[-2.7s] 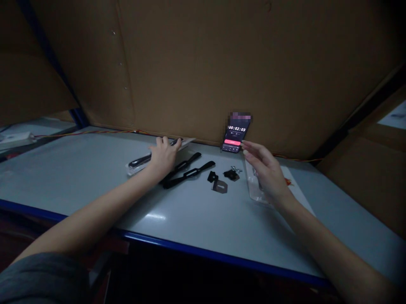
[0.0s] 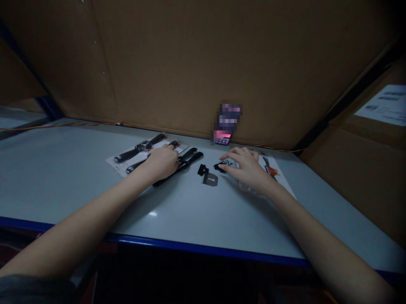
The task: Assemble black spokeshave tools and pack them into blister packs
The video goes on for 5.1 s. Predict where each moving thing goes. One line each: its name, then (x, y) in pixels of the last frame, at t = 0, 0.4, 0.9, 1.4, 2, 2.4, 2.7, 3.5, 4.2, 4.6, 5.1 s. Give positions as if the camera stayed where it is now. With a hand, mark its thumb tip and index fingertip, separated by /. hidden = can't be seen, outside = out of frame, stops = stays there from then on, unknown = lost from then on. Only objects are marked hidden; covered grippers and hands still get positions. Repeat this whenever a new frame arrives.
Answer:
black spokeshave body: (174, 161) (178, 149) (211, 167) (186, 162) (186, 166) (187, 167) (190, 168) (199, 179) (194, 175) (195, 174) (186, 166)
slotted steel blade: (211, 180) (211, 180) (211, 179) (211, 179) (212, 179) (215, 180) (218, 164) (203, 175) (201, 171) (201, 171) (190, 160)
left hand: (180, 162)/(174, 161) (188, 148)/(183, 149) (222, 180)/(220, 170) (194, 153)/(201, 155) (194, 157)/(196, 153) (196, 158)/(198, 156) (194, 157)/(200, 158) (212, 173)/(215, 171) (207, 172)/(209, 166) (206, 171)/(212, 166) (193, 158)/(194, 154)
right hand: (220, 165)/(220, 163) (220, 154)/(214, 159) (218, 154)/(216, 163) (210, 183)/(217, 174) (209, 186)/(215, 174) (213, 190)/(217, 177) (215, 164)/(217, 158) (201, 178)/(206, 165) (206, 178)/(203, 163) (205, 177)/(199, 163) (209, 169)/(207, 164)

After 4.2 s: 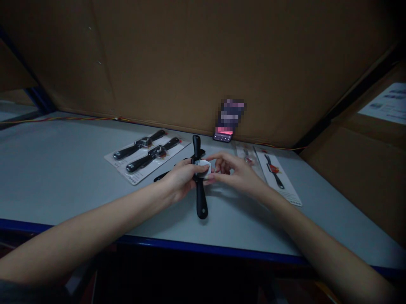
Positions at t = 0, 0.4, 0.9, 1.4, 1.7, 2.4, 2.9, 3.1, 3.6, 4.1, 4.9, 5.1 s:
black spokeshave body: (199, 172) (199, 172) (190, 163) (190, 164) (195, 169) (201, 175) (201, 176) (196, 171) (195, 172) (197, 173) (200, 178) (201, 179)
slotted steel blade: (204, 169) (204, 169) (194, 157) (194, 158) (199, 166) (204, 172) (203, 169) (202, 168) (202, 169) (204, 171) hidden hidden
black cap iron: (205, 168) (205, 168) (205, 168) (204, 169) (207, 168) (214, 165) (203, 173) (197, 170) (198, 169) (199, 170) (202, 176) (202, 178)
small silver thumb screw: hidden hidden hidden hidden hidden hidden hidden hidden (229, 157) (234, 150) (204, 173) (204, 173)
left hand: (210, 170)/(213, 163) (210, 169)/(216, 164) (196, 156)/(198, 150) (195, 154)/(197, 151) (199, 157)/(204, 158) (205, 162)/(212, 163) (207, 168)/(212, 165) (203, 166)/(207, 161) (202, 162)/(204, 161) (202, 163)/(206, 163) (203, 164)/(209, 165) (204, 164)/(210, 164)
right hand: (210, 176)/(207, 161) (209, 175)/(202, 161) (211, 166)/(209, 161) (206, 174)/(204, 168) (207, 177)/(207, 169) (216, 163)/(211, 157) (208, 167)/(206, 157) (231, 149)/(229, 146) (229, 159)/(226, 155) (232, 153)/(234, 153) (206, 174)/(204, 175) (206, 173)/(204, 175)

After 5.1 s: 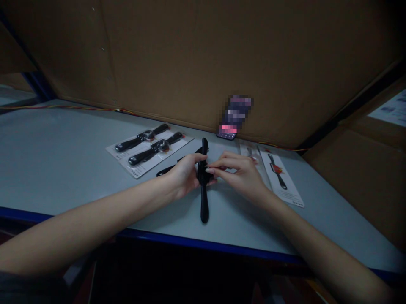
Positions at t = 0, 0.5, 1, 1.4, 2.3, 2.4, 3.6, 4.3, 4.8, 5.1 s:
left hand: (207, 160)/(214, 160) (206, 162)/(211, 161) (208, 164)/(215, 163) (210, 165)/(215, 166) (211, 171)/(216, 168) (212, 171)/(217, 168) (206, 163)/(213, 164) stops
right hand: (210, 170)/(207, 171) (211, 170)/(207, 173) (212, 166)/(211, 165) (213, 170)/(209, 169) (211, 168)/(207, 169) (212, 168)/(208, 168) (208, 174)/(207, 170) (215, 173)/(207, 172) (214, 175)/(209, 176) (213, 172)/(216, 179)

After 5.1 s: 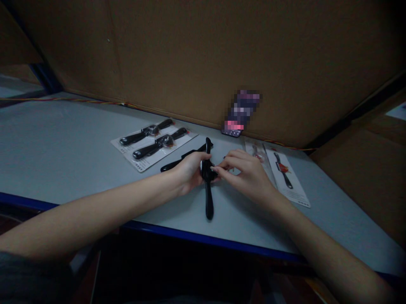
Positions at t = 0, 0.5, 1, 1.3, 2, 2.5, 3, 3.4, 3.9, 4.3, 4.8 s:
right hand: (217, 168)/(220, 175) (216, 166)/(215, 169) (219, 173)/(222, 174) (217, 169)/(227, 180) (218, 174)/(212, 173) (219, 163)/(223, 182) (221, 166)/(218, 170) (224, 172)/(213, 167) (221, 173)/(214, 175) (223, 173)/(215, 175) (224, 170)/(216, 171)

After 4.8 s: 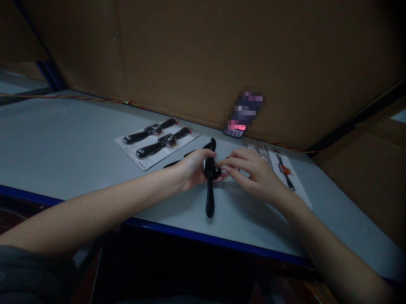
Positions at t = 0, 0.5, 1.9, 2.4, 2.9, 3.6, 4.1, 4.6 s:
black spokeshave body: (210, 171) (211, 172) (216, 170) (213, 169) (213, 165) (206, 161) (216, 150) (205, 164)
slotted steel blade: hidden hidden hidden (220, 165) (219, 160) (215, 158) (223, 150) (212, 160)
black cap iron: (214, 171) (215, 172) (218, 169) (216, 167) (216, 163) (210, 159) (219, 151) (208, 161)
small silver thumb screw: (219, 169) (219, 168) (219, 167) (219, 165) (217, 160) (212, 156) (211, 157) (210, 159)
clear plastic blister shell: (260, 161) (260, 161) (260, 161) (260, 161) (260, 161) (260, 161) (260, 161) (274, 174)
left hand: (217, 157)/(221, 158) (217, 157)/(222, 160) (220, 155)/(224, 156) (224, 158)/(229, 158) (222, 154)/(221, 150) (217, 150)/(213, 143) (227, 143)/(223, 134) (213, 151)/(211, 148)
right hand: (227, 170)/(219, 171) (227, 168)/(222, 171) (220, 168)/(227, 169) (230, 156)/(235, 156) (227, 157)/(230, 157) (232, 153)/(232, 163) (208, 177)/(207, 181) (259, 154)/(269, 158)

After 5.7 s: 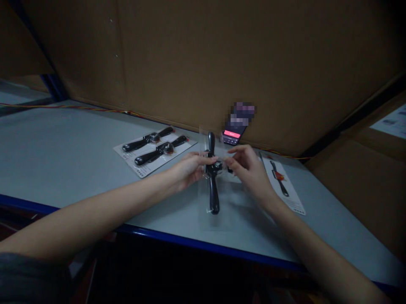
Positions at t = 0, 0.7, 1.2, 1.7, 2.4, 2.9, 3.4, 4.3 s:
black spokeshave body: (212, 171) (218, 157) (210, 172) (208, 174) (208, 196) (207, 200) stops
clear plastic blister shell: (214, 177) (218, 154) (210, 177) (208, 179) (203, 203) (203, 207) stops
yellow and white backing card: (280, 178) (280, 178) (280, 178) (304, 163) (294, 148) (290, 148) (296, 146) (309, 142)
left hand: (219, 161)/(220, 159) (233, 154)/(232, 158) (218, 166)/(216, 162) (217, 169)/(212, 160) (222, 198)/(221, 184) (219, 206)/(224, 193) (219, 209)/(225, 196) (217, 206)/(224, 193)
right hand: (224, 159)/(226, 157) (222, 178)/(230, 186) unknown

